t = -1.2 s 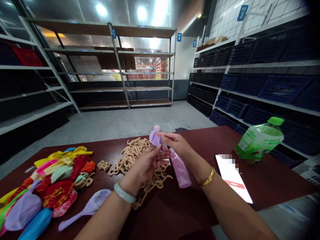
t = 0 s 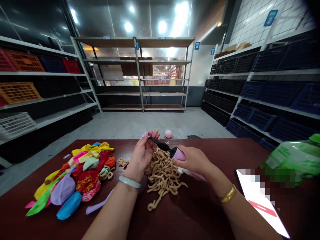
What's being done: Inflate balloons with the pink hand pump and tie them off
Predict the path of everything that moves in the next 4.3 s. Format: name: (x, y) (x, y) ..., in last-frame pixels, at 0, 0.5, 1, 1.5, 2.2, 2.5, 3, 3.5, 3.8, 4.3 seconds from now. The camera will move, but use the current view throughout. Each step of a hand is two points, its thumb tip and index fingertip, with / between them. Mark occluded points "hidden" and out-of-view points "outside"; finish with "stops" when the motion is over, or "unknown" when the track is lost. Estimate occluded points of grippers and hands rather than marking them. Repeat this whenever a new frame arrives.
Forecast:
lavender balloon: (145, 136) (146, 136) (148, 134) (147, 133) (149, 131) (149, 131) (149, 133) (144, 132) (140, 130) (145, 131)
left hand: (148, 133)/(152, 133) (151, 134)/(154, 133) (152, 133)/(159, 130) (157, 135)/(156, 135) (153, 133)/(157, 130) (156, 135)/(158, 134) (157, 136)/(163, 133) (147, 133)/(151, 129) (141, 131)/(146, 129) (148, 132)/(150, 129)
right hand: (174, 161)/(178, 155) (175, 160)/(178, 155) (173, 159)/(175, 150) (173, 158)/(175, 149) (172, 158)/(173, 146) (173, 160)/(171, 150) (173, 159)/(171, 147) (172, 161)/(170, 154) (172, 163)/(171, 158) (172, 161)/(171, 156)

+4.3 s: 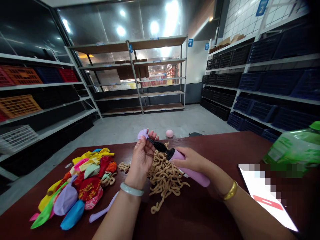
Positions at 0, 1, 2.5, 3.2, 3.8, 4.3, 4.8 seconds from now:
lavender balloon: (142, 134) (144, 134) (127, 141) (125, 134) (92, 143) (122, 137) (83, 143)
pink hand pump: (183, 163) (183, 163) (163, 157) (168, 156) (168, 160) (170, 158) (167, 161)
left hand: (145, 135)/(147, 132) (147, 136)/(151, 133) (136, 136)/(135, 138) (136, 137)/(138, 139) (114, 140)/(113, 143) (141, 140)/(140, 145) (111, 137)/(114, 141)
right hand: (172, 162)/(171, 157) (173, 162)/(169, 156) (166, 168)/(162, 147) (173, 164)/(166, 146) (175, 170)/(166, 150) (169, 166)/(173, 155) (168, 167)/(171, 158)

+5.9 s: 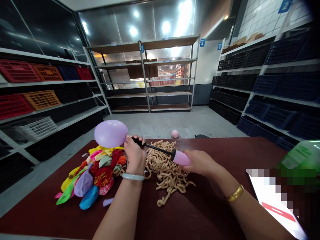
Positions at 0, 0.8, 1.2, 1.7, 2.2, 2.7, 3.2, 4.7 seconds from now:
lavender balloon: (111, 133) (113, 131) (117, 133) (121, 131) (112, 136) (124, 129) (117, 134) (130, 125)
pink hand pump: (182, 159) (179, 159) (184, 160) (181, 158) (191, 150) (181, 154) (187, 155) (183, 156)
left hand: (131, 133)/(131, 137) (136, 133)/(136, 136) (142, 134)/(141, 138) (149, 134)/(149, 138) (142, 134)/(141, 138) (155, 135)/(154, 139) (146, 136)/(144, 139) (153, 135)/(155, 139)
right hand: (183, 168)/(184, 160) (179, 170)/(181, 160) (184, 170)/(185, 161) (179, 168)/(181, 158) (191, 155)/(191, 147) (178, 159)/(182, 152) (186, 162)/(188, 153) (178, 161)/(182, 154)

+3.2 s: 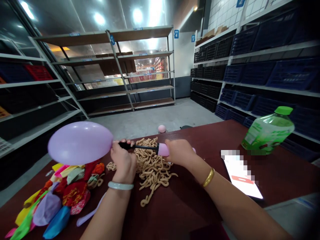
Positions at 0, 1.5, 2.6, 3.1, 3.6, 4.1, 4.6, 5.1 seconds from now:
lavender balloon: (81, 143) (94, 130) (70, 137) (73, 145) (98, 134) (105, 128) (108, 123) (142, 120)
pink hand pump: (165, 150) (163, 154) (147, 157) (144, 162) (141, 161) (152, 156) (180, 150) (175, 160)
left hand: (120, 138)/(119, 142) (127, 136)/(130, 140) (121, 137)/(123, 141) (116, 138)/(121, 143) (134, 139)/(136, 143) (132, 138)/(133, 140) (131, 136)/(132, 143) (155, 141)/(155, 150)
right hand: (167, 156)/(168, 148) (159, 158)/(162, 150) (160, 157)/(164, 150) (164, 158)/(168, 151) (160, 158)/(155, 142) (161, 158)/(155, 144) (177, 151)/(177, 140) (164, 140)/(164, 146)

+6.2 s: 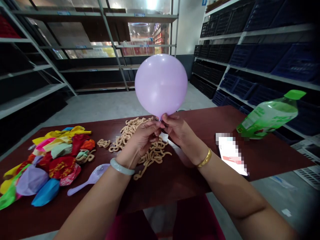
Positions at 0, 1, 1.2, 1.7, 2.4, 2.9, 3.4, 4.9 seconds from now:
lavender balloon: (161, 85) (120, 83) (120, 89) (150, 91) (150, 94) (146, 95) (150, 89) (147, 94)
tan elastic tie: hidden (161, 123) (164, 123) (151, 124) (151, 122) (138, 118) (136, 118) (150, 124)
left hand: (162, 125)/(162, 128) (135, 113)/(135, 115) (138, 113)/(137, 115) (153, 120)/(154, 123) (148, 119)/(150, 121) (147, 122)/(142, 121) (144, 120)/(140, 121) (148, 123)/(152, 123)
right hand: (161, 115)/(163, 123) (161, 116)/(161, 121) (167, 108)/(169, 117) (153, 128)/(151, 130) (159, 122)/(155, 122) (142, 110)/(141, 119) (138, 122)/(137, 121) (151, 121)/(151, 121)

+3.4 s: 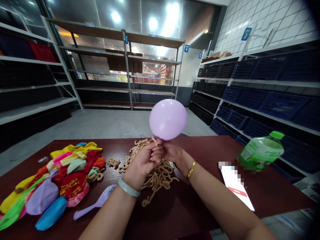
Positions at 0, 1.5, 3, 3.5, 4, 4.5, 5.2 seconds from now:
lavender balloon: (168, 119) (163, 122) (167, 123) (163, 122) (161, 120) (164, 119) (159, 120)
tan elastic tie: (154, 141) (163, 147) (161, 146) (164, 146) (166, 145) (164, 145) (166, 146)
left hand: (161, 143)/(158, 144) (162, 146)/(164, 146) (160, 144)/(163, 143) (163, 145)/(165, 145) (165, 144)/(167, 145) (163, 144)/(166, 144) (165, 145)/(167, 149)
right hand: (155, 145)/(154, 143) (165, 145)/(165, 144) (166, 145)/(163, 147) (166, 145)/(166, 144) (170, 145)/(169, 145) (167, 143)/(166, 144) (168, 142)/(168, 144)

